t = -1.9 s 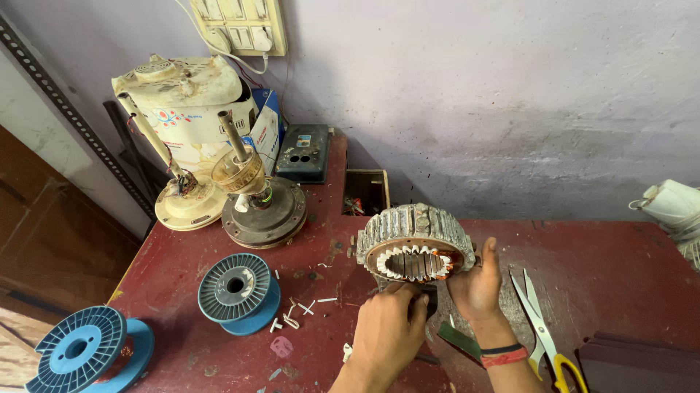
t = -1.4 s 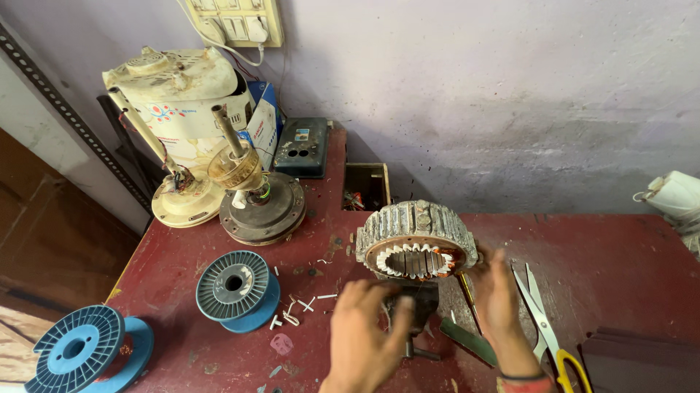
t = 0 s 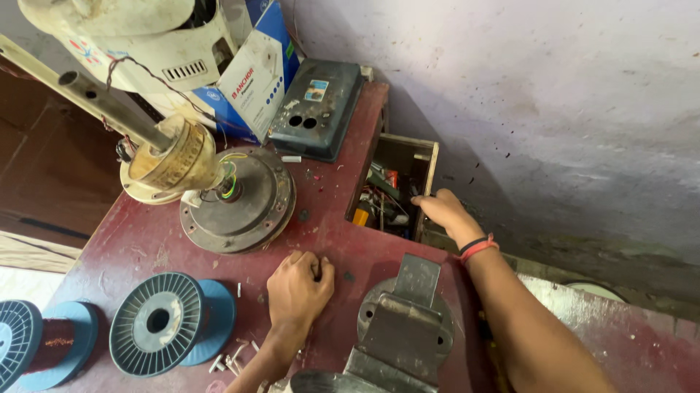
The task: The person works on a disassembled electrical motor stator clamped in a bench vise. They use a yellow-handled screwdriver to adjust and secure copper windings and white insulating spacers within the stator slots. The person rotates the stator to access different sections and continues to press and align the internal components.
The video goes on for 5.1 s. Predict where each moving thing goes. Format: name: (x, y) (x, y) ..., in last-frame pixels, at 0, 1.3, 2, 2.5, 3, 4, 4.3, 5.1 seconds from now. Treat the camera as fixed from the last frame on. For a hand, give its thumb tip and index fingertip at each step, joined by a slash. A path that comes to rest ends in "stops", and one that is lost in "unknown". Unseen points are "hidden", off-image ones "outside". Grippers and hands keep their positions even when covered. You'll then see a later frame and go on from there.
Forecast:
grey ribbed motor stator: (366, 382) (366, 382) (409, 238) (402, 244) (401, 249) (399, 252) stops
wooden tool drawer: (396, 188) (310, 214) stops
left hand: (324, 261)/(314, 276) (337, 243)/(339, 243) (325, 214)/(363, 221) (335, 209)/(381, 227) (350, 216)/(381, 223) (353, 224)/(379, 222) (346, 220)/(374, 222) (320, 255)/(327, 240)
right hand: (412, 198)/(424, 205) (564, 355)/(554, 340) (414, 314)/(417, 311) (396, 292)/(404, 291) (403, 294)/(407, 295) (417, 296)/(460, 228) (401, 290)/(410, 247) (447, 313)/(466, 269)

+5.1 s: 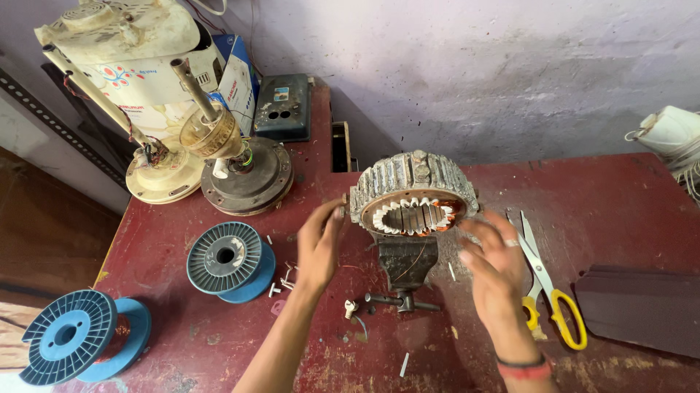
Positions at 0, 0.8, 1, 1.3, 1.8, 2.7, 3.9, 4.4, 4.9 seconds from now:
blue copper wire spool with grey face: (231, 262) (288, 283) (306, 315) (264, 274) (145, 248) (212, 292) stops
thin copper wire strand: hidden hidden hidden (381, 305) (431, 320) (408, 386) (435, 238) (430, 230) (431, 230)
left hand: (338, 209)/(343, 197) (287, 296)/(276, 234) (297, 318)/(300, 254) (215, 251)/(243, 229) (89, 254)/(120, 215) (190, 272)/(198, 252) (379, 266)/(331, 196) (406, 240)/(405, 205) (418, 241)/(413, 208)
right hand: (466, 257)/(483, 216) (354, 348)/(359, 283) (353, 335)/(360, 281) (414, 318)/(406, 312) (484, 323)/(489, 329) (427, 389)/(432, 382) (441, 256)/(448, 244) (432, 239)/(437, 239) (434, 240)/(435, 242)

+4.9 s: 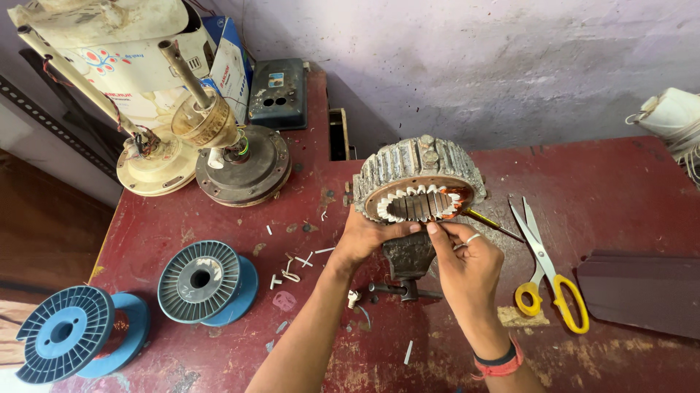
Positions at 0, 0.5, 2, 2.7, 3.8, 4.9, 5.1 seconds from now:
thin copper wire strand: (431, 218) (438, 264) (420, 231) (427, 231) (416, 227) (421, 228) (429, 249)
right hand: (434, 229)/(434, 230) (443, 338)/(443, 344) (421, 248)/(429, 239) (434, 239)/(429, 246) (423, 237)/(431, 227) (426, 237)/(432, 231) (439, 274)/(439, 277)

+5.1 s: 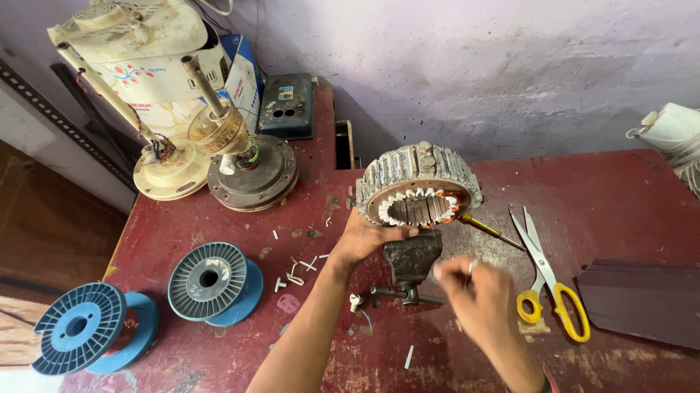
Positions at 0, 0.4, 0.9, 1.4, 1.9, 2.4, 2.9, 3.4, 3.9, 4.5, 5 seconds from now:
thin copper wire strand: (431, 249) (435, 261) (432, 237) (436, 263) (434, 277) (438, 297) (440, 255) (414, 216) (407, 204) (411, 199) (408, 219)
left hand: (415, 235)/(409, 198) (414, 234)/(411, 193) (418, 234)/(413, 195) (416, 234)/(410, 195) (424, 264)/(424, 243) (440, 263)/(445, 243) (431, 256)/(429, 245) (360, 240)/(366, 236) (347, 156)/(395, 173) (366, 153)/(401, 167) (367, 158)/(393, 171)
right hand: (441, 274)/(441, 277) outside/(450, 381) (428, 246)/(431, 243) (439, 306)/(439, 306) (434, 320)/(436, 317) (434, 331)/(438, 330) (453, 258)/(455, 248) (430, 223)/(420, 210) (414, 208)/(411, 201) (414, 202)/(417, 200) (412, 235)/(418, 220)

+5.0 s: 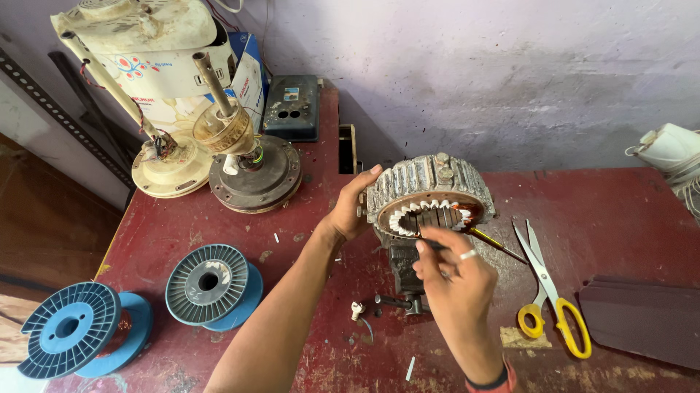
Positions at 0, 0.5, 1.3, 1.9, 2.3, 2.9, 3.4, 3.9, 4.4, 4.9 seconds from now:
thin copper wire strand: (418, 231) (428, 241) (419, 237) (427, 231) (434, 227) (441, 226) (439, 227) (443, 231) (441, 248) (441, 247)
left hand: (377, 167)/(402, 181) (374, 166)/(400, 180) (368, 166)/(395, 177) (368, 169)/(399, 181) (370, 170)/(401, 181) (383, 161)/(409, 177) (392, 157)/(418, 178) (387, 164)/(414, 172) (379, 247)/(382, 194) (418, 241)/(416, 205)
right hand: (421, 248)/(428, 232) (430, 255)/(436, 246) (419, 247)/(424, 239) (427, 241)/(432, 238) (432, 234)/(434, 243) (438, 230)/(441, 250) (437, 234)/(441, 251) (442, 237)/(444, 250) (482, 244)/(495, 235) (525, 184)/(458, 172)

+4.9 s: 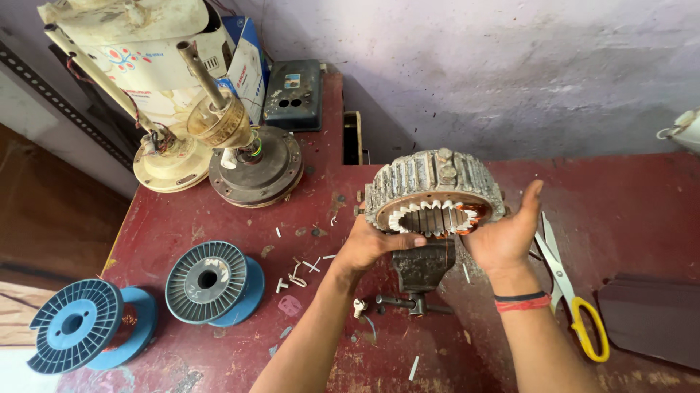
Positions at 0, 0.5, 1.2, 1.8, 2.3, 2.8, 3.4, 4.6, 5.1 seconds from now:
thin copper wire strand: (446, 249) (454, 244) (442, 238) (441, 230) (443, 230) (446, 232) (453, 243) stops
left hand: (422, 243)/(419, 202) (423, 245)/(418, 205) (423, 245)/(422, 212) (422, 244)/(420, 216) (422, 247)/(425, 216) (421, 245)/(423, 217) (422, 247)/(423, 218) (420, 247)/(422, 221) (419, 253)/(422, 214)
right hand: (542, 181)/(467, 165) (538, 191)/(470, 168) (442, 249)/(441, 252) (437, 237)/(439, 240) (440, 236)/(442, 249) (444, 240)/(444, 258) (453, 251)/(451, 267) (446, 251)/(447, 265) (445, 252)/(445, 269)

